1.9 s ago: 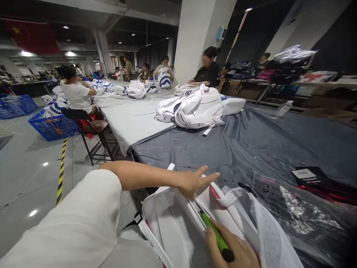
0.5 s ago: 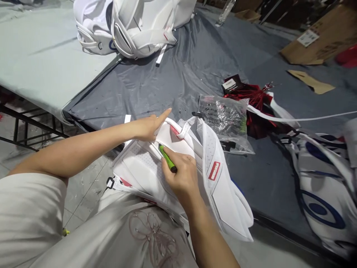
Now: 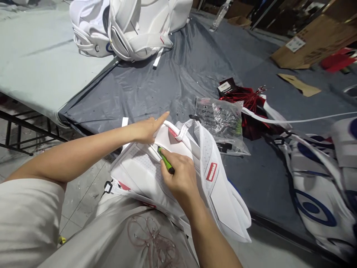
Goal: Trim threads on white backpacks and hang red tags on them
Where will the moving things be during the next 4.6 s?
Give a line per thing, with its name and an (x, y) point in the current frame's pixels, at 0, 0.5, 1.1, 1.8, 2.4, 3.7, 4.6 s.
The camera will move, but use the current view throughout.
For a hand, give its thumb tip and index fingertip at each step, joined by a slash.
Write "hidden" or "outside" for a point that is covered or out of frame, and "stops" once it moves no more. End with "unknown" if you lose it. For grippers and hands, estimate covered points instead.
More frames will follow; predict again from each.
white shark-print backpack: (180, 180) (177, 177) (178, 176) (175, 173) (169, 172) (167, 177) (166, 180)
green and black thread trimmer: (166, 160) (164, 157) (168, 156) (166, 153) (249, 156) (213, 164) (166, 149)
left hand: (152, 141)/(167, 112) (153, 140)/(167, 112) (154, 140)/(167, 113) (153, 140)/(166, 114) (153, 138)/(163, 114) (154, 140)/(166, 115) (138, 152)/(140, 154)
right hand: (161, 159)/(157, 149) (161, 158)/(155, 149) (163, 157)/(157, 148) (161, 154)/(155, 146) (249, 158)/(242, 152) (206, 153)/(191, 144) (169, 152)/(163, 149)

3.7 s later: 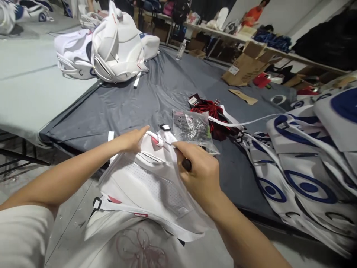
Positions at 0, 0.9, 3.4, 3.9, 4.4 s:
white shark-print backpack: (155, 182) (163, 183) (144, 167) (160, 174) hidden
green and black thread trimmer: (185, 162) (154, 156) (212, 184) hidden hidden
left hand: (140, 150)/(148, 126) (125, 161)/(128, 163) (139, 151)/(131, 140) unknown
right hand: (178, 153)/(168, 148) (154, 158)/(149, 157) (212, 204)/(209, 182) outside unknown

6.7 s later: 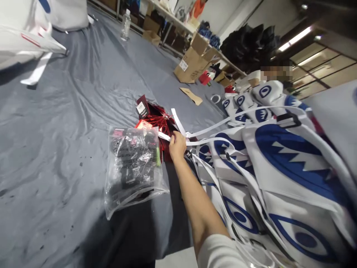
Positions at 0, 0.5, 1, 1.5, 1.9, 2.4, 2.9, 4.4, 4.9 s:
clear plastic bag of parts: (134, 168) (134, 168) (134, 168) (73, 159) (57, 154) stops
bunch of red tags: (156, 125) (156, 125) (156, 125) (158, 151) (155, 159) (138, 181) (138, 182) (135, 173) (135, 173)
red hang tag with barcode: hidden hidden hidden hidden (162, 201) (169, 224) (177, 249) (193, 245) (209, 267)
right hand: (173, 137)/(172, 132) (178, 128)/(174, 127) (164, 155)/(166, 154) (171, 172)/(169, 172) (168, 184)/(163, 183) (168, 197)/(165, 198) (172, 219)/(172, 221) (233, 244)/(226, 233) (264, 262)/(252, 257)

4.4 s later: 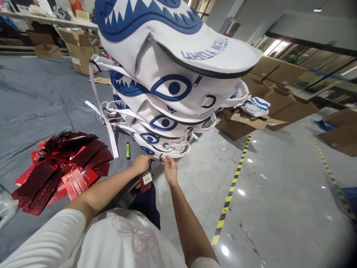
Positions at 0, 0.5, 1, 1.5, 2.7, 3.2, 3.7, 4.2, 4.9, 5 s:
red hang tag with barcode: (146, 180) (156, 183) (153, 176) (157, 171) (158, 178) (159, 180) (159, 177) stops
left hand: (150, 161)/(155, 159) (161, 171)/(160, 161) (157, 162)/(157, 163) (160, 161)/(163, 161) (160, 165)/(159, 166) (161, 166)/(159, 165) (160, 165)/(159, 163) (159, 164)/(160, 165) (158, 163)/(158, 162) (159, 162)/(159, 161)
right hand: (165, 159)/(164, 157) (174, 154)/(174, 156) (160, 156)/(160, 156) (163, 159)/(164, 159) (160, 161)/(162, 165) (160, 162)/(160, 166) (158, 159)/(161, 160) stops

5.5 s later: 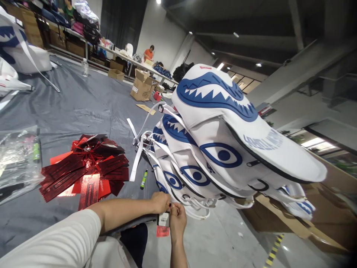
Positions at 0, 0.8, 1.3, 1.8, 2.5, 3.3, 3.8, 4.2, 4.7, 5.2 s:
red hang tag with barcode: (163, 223) (164, 224) (164, 220) (175, 211) (175, 211) (175, 211) (175, 211) hidden hidden hidden
red hang tag with barcode: hidden hidden hidden hidden hidden hidden (132, 138) (125, 139) (113, 147) (152, 213)
left hand: (169, 210)/(169, 207) (169, 208)/(169, 208) (169, 207)/(171, 205) (132, 154)/(131, 150) (141, 151)/(142, 148) (142, 151)/(142, 148) (136, 153)/(136, 150) (134, 155)/(135, 151) (129, 129)/(128, 129) (171, 193)/(176, 196)
right hand: (173, 204)/(173, 205) (171, 205)/(174, 205) (172, 205)/(174, 207) (151, 201)/(148, 197) (149, 201)/(147, 196) (150, 201)/(147, 196) (150, 200)/(146, 195) (150, 199)/(147, 192) (177, 214)/(174, 206) (190, 198)/(189, 194)

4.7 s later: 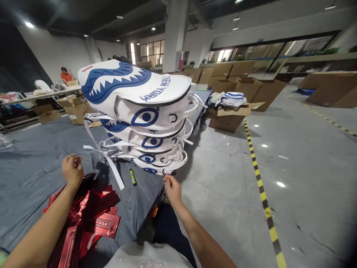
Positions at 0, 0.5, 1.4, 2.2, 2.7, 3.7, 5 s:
red hang tag with barcode: (83, 182) (149, 196) (157, 188) (157, 184) (163, 176) (161, 179) (162, 182)
left hand: (83, 157)/(84, 157) (151, 170)/(156, 168) (166, 162)/(166, 165) (156, 167)/(156, 168) (161, 167)/(164, 166) (163, 167)/(165, 167) (166, 170)/(165, 168)
right hand: (167, 178)/(163, 176) (166, 161)/(165, 158) (168, 158)/(168, 160) (168, 157)/(167, 159) (164, 163)/(166, 164) (162, 165)/(168, 168) (163, 166)/(167, 170)

